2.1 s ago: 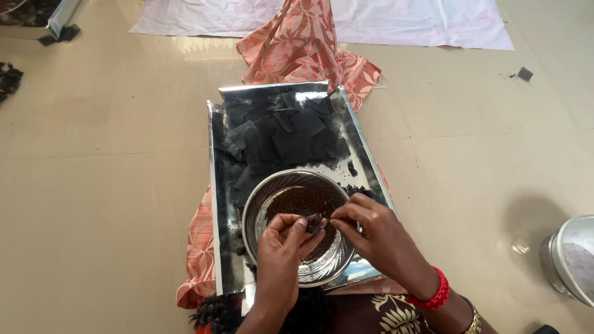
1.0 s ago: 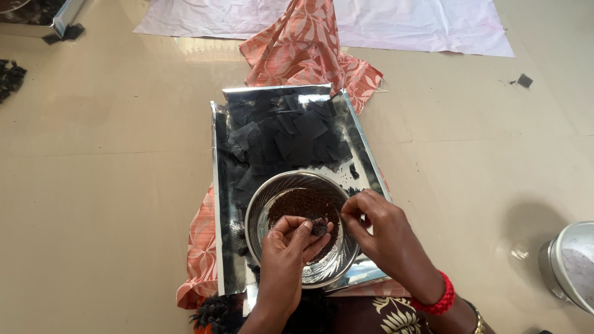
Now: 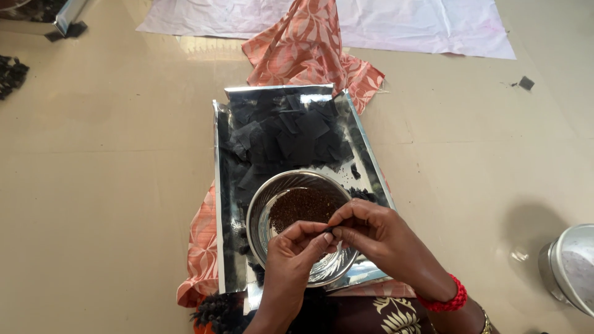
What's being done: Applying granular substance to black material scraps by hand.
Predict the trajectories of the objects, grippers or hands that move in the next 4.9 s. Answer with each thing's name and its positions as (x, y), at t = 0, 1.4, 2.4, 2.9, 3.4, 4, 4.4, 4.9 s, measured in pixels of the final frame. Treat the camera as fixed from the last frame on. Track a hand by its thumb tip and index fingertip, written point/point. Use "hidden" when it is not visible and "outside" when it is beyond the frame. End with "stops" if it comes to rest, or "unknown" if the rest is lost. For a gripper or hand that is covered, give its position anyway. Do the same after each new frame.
steel bowl of brown granules: (303, 228) (303, 228) (303, 228) (303, 228) (303, 228) (282, 243) (277, 253) (280, 259)
small black fabric scrap: (329, 231) (337, 241) (337, 248) (318, 249) (341, 251) (378, 245) hidden hidden
left hand: (327, 234)/(330, 228) (336, 250)/(339, 245) (335, 260)/(332, 250) (314, 254)/(316, 252) (336, 265)/(339, 259) (240, 237)/(229, 212) (227, 247)/(218, 221) (229, 246)/(219, 223)
right hand: (338, 233)/(332, 228) (345, 247)/(341, 243) (343, 248)/(351, 269) (340, 264)/(321, 240) (347, 244)/(354, 264) (383, 246)/(389, 247) (389, 226)/(380, 214) (391, 251)/(375, 230)

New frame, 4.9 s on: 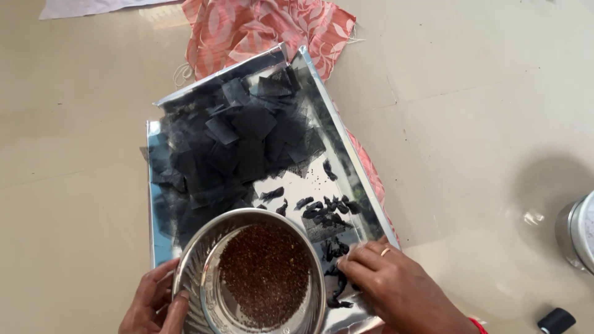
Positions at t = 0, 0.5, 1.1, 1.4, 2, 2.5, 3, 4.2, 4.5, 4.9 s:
steel bowl of brown granules: (250, 283) (262, 283) (263, 280) (258, 280) (264, 280) (273, 283) (270, 281) (250, 306) stops
rectangular metal tray of black scraps: (260, 186) (260, 186) (260, 186) (260, 186) (256, 181) (275, 190) (264, 191) (230, 228) stops
small black fabric scrap: hidden hidden hidden (378, 226) (362, 244) (369, 257) (366, 261) (279, 299) (269, 308) (279, 306)
left hand: (183, 290)/(171, 262) (194, 297)/(186, 268) (199, 291)/(184, 264) (198, 288)/(181, 264) (198, 286)/(185, 253) (205, 284)/(199, 253) (207, 284)/(197, 250) (268, 307)/(274, 292) (263, 304)/(273, 294) (273, 310)/(278, 301)
right hand: (363, 286)/(343, 263) (367, 265)/(347, 245) (359, 266)/(356, 250) (383, 235)/(385, 229) (363, 255)/(370, 256) (367, 268)/(372, 268) (364, 268)/(376, 271) (290, 306)/(286, 297) (284, 317)/(280, 315) (282, 303)/(281, 299)

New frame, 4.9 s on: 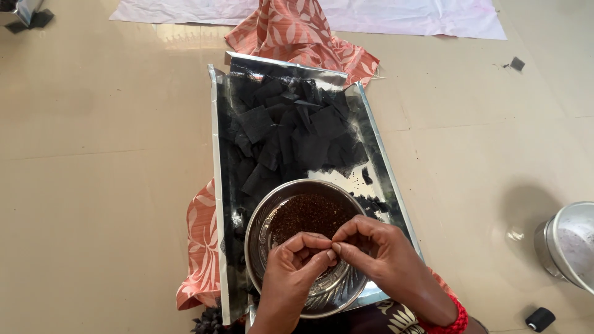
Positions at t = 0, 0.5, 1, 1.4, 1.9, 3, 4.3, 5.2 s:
small black fabric scrap: (333, 249) (330, 241) (329, 238) (326, 236) (314, 233) (324, 238) (323, 238) (329, 240)
left hand: (330, 250)/(332, 246) (325, 248)/(325, 236) (323, 246)/(319, 237) (319, 242)/(318, 234) (306, 235)/(302, 226) (319, 242)/(323, 242) stops
right hand: (338, 245)/(334, 246) (339, 251)/(335, 238) (331, 248)/(332, 236) (335, 242)/(332, 244) (328, 260)/(329, 256) (333, 242)/(331, 238) (331, 245)/(326, 243) (336, 241)/(331, 246)

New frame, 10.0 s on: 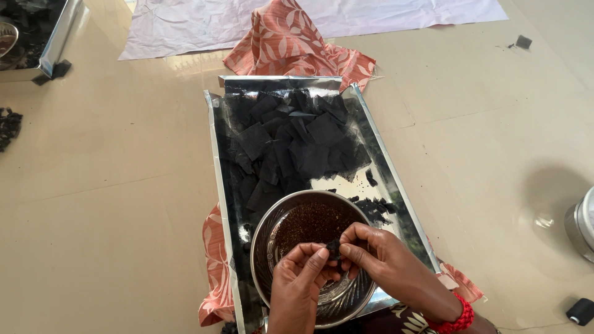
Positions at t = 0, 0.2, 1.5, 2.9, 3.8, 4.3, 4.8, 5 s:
small black fabric scrap: (334, 250) (329, 247) (326, 247) (329, 250) (335, 257) (337, 258) (339, 260) (345, 265)
left hand: (323, 249)/(327, 250) (317, 248)/(321, 248) (320, 250)/(323, 251) (326, 255)/(327, 250) (329, 262)/(332, 255) (333, 263)/(334, 256) (337, 268)/(339, 260) (342, 272)/(343, 266)
right hand: (342, 248)/(340, 256) (341, 250)/(342, 255) (334, 260)/(336, 253) (338, 256)/(332, 245) (340, 258)/(338, 255) (348, 262)/(338, 255) (349, 265)/(347, 256) (349, 263)/(345, 264)

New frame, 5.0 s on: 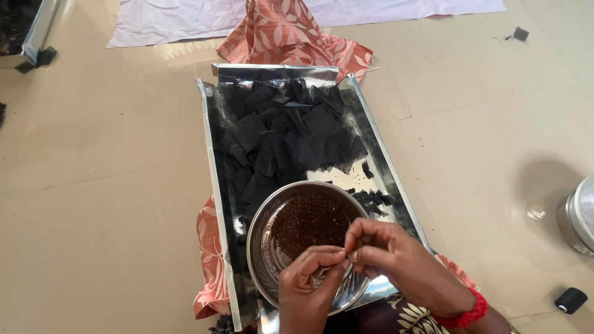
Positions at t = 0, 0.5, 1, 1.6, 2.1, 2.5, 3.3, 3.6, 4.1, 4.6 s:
steel bowl of brown granules: (310, 250) (310, 250) (310, 250) (310, 250) (310, 247) (295, 249) (286, 255) (286, 255) (291, 255) (297, 253)
small black fabric scrap: (347, 257) (338, 256) (340, 260) (350, 263) (406, 221) hidden hidden hidden hidden hidden
small black fabric scrap: hidden hidden hidden hidden hidden hidden hidden hidden (357, 213) (323, 246)
left hand: (344, 265)/(345, 259) (334, 260)/(334, 257) (336, 271)/(336, 266) (344, 275)/(344, 274) (370, 304)/(349, 260) (345, 299)/(336, 271) (339, 304)/(329, 278) (340, 304)/(330, 277) (339, 295)/(329, 275) (316, 256)/(314, 238)
right hand: (352, 256)/(348, 256) (359, 269)/(337, 243) (344, 261)/(355, 283) (355, 268)/(366, 278) (403, 225)/(402, 234) (398, 243)/(392, 235) (384, 209)/(382, 209) (389, 209)/(389, 212) (358, 215)/(359, 212) (329, 248)/(325, 240)

